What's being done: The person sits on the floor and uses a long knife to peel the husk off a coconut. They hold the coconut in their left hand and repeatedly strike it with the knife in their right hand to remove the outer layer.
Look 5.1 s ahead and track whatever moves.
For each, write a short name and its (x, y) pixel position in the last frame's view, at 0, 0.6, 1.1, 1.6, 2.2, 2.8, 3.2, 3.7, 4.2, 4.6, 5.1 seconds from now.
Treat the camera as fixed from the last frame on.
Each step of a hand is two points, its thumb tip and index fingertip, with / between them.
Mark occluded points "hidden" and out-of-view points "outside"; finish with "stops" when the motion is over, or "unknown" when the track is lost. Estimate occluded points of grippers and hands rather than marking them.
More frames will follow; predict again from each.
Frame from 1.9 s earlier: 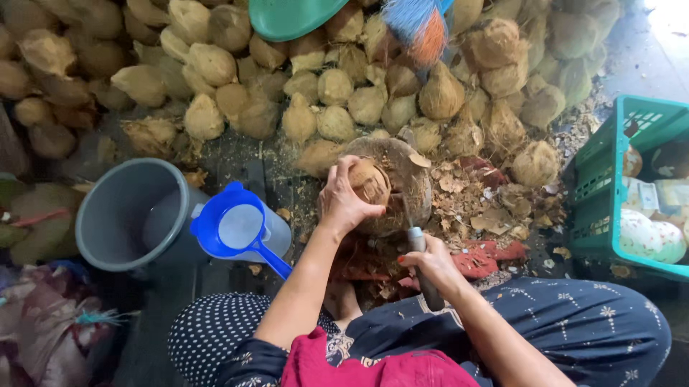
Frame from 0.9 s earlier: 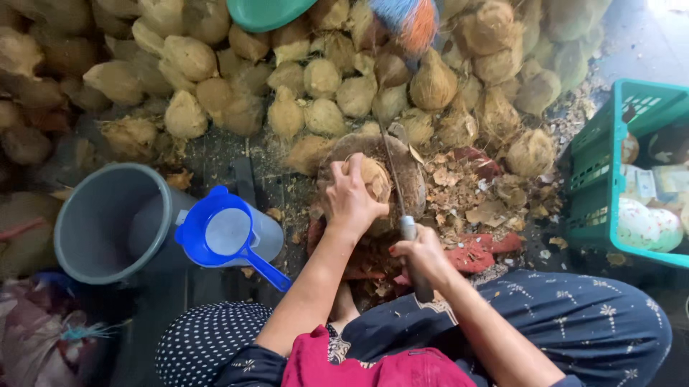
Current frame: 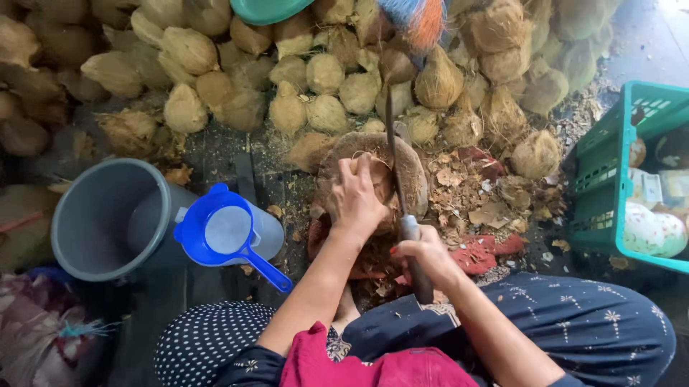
left hand: (388, 207)/(368, 161) (383, 214)/(363, 161) (382, 209)/(363, 156) (368, 210)/(369, 153) (365, 208)/(369, 151) (371, 215)/(357, 158) (389, 214)/(360, 168) (386, 212)/(356, 168) (385, 212)/(354, 168) (389, 214)/(355, 168) (380, 217)/(356, 169)
right hand: (393, 252)/(399, 251) (391, 256)/(397, 253) (391, 249)/(398, 244) (390, 252)/(394, 249) (390, 251)/(397, 247) (394, 248)/(399, 242) (395, 248)/(398, 240) (394, 253)/(398, 249) (393, 253)/(400, 247) (387, 260)/(392, 251) (408, 260)/(411, 244)

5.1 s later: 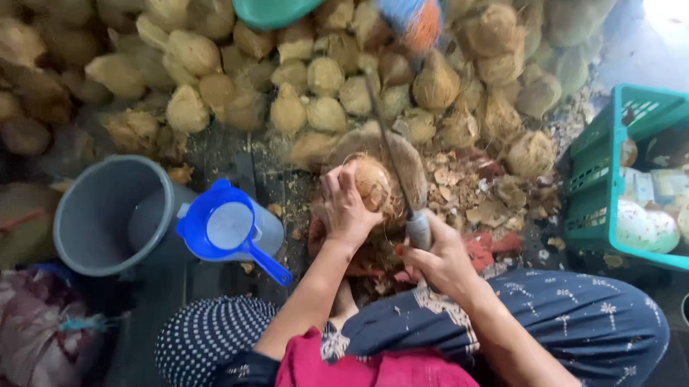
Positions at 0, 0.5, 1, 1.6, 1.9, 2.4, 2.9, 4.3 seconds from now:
long curved knife: (405, 191) (400, 191) (409, 184) (411, 198) (401, 197) (417, 181) (407, 182) (399, 197)
right hand: (405, 251)/(408, 236) (391, 249)/(402, 242) (404, 246)/(408, 234) (394, 240)/(404, 242) (395, 241)/(402, 236) (393, 242)/(406, 240) (391, 254)/(405, 245) (395, 249)/(398, 242)

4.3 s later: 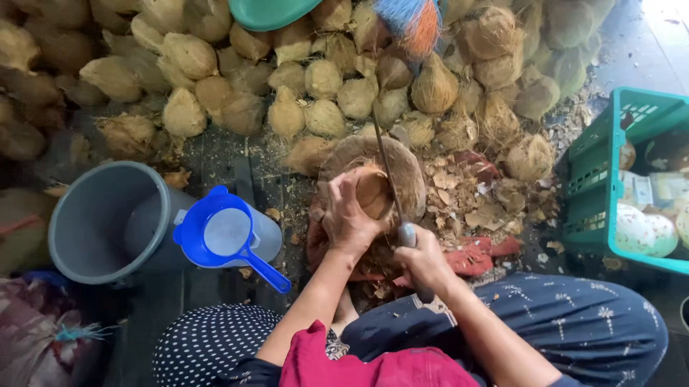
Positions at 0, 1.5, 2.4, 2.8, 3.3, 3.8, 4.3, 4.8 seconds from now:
long curved knife: (397, 204) (414, 205) (411, 197) (411, 204) (409, 209) (409, 204) (408, 203) (403, 207)
left hand: (390, 218)/(361, 175) (400, 221)/(361, 171) (382, 224)/(364, 167) (380, 225)/(365, 165) (382, 225)/(365, 166) (391, 215)/(352, 168) (390, 219)/(344, 173) (393, 223)/(347, 179)

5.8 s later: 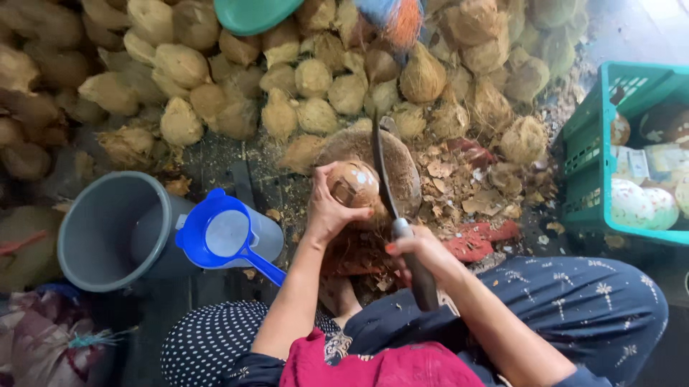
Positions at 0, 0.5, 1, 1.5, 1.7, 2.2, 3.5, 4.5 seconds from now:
long curved knife: (389, 200) (400, 189) (394, 182) (400, 171) (397, 194) (392, 210) (441, 164) (387, 201)
left hand: (375, 214)/(334, 163) (378, 209)/(338, 161) (374, 208)/(342, 164) (374, 205)/(339, 161) (375, 204)/(339, 160) (376, 200)/(336, 163) (373, 215)/(349, 162) (368, 222)/(355, 157)
right hand: (386, 250)/(392, 250) (389, 249)/(396, 240) (388, 246)/(393, 238) (388, 239)/(394, 234) (382, 240)/(390, 238) (388, 260)/(393, 253) (399, 238)/(412, 234) (381, 249)/(388, 245)

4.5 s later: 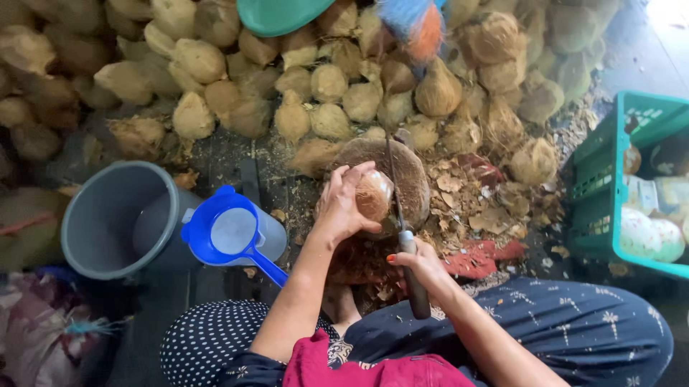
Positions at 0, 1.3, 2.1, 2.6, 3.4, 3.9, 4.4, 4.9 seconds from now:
brown coconut: (367, 196) (375, 177) (379, 172) (375, 183) (376, 186) (367, 190) stops
long curved knife: (399, 213) (474, 167) (449, 167) (411, 201) (409, 211) (403, 210) (403, 209) (396, 211)
left hand: (380, 231)/(373, 166) (389, 205)/(374, 156) (393, 197)/(378, 152) (376, 210)/(384, 162) (379, 213)/(377, 166) (381, 214)/(360, 169) (377, 215)/(371, 174) (374, 212)/(367, 174)
right hand: (389, 260)/(396, 257) (427, 249)/(438, 239) (416, 240)/(425, 232) (399, 254)/(405, 247) (401, 260)/(404, 254) (391, 256)/(397, 250) (392, 259)/(397, 252) (392, 253)/(396, 252)

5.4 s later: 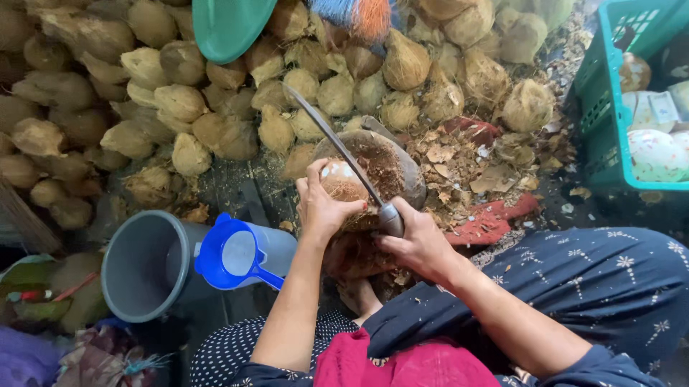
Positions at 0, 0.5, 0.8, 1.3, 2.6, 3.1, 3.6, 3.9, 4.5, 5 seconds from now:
long curved knife: (366, 183) (368, 177) (373, 197) (377, 194) (379, 189) (384, 160) (396, 163) (380, 196) (378, 192) (389, 170)
left hand: (367, 210)/(325, 164) (364, 209)/(325, 161) (365, 207)/(325, 161) (359, 215)/(336, 160) (357, 204)/(334, 154) (364, 197)/(334, 152) (361, 204)/(333, 158) (363, 207)/(334, 156) (363, 197)/(316, 160) (369, 201)/(329, 154)
right hand: (379, 240)/(384, 219) (377, 237)/(381, 218) (371, 243)/(374, 235) (379, 237)/(385, 233) (380, 234)/(387, 230) (368, 241)/(382, 232) (376, 230)/(390, 228) (382, 233)/(388, 232) (380, 237)/(386, 235) (385, 225)/(398, 223)

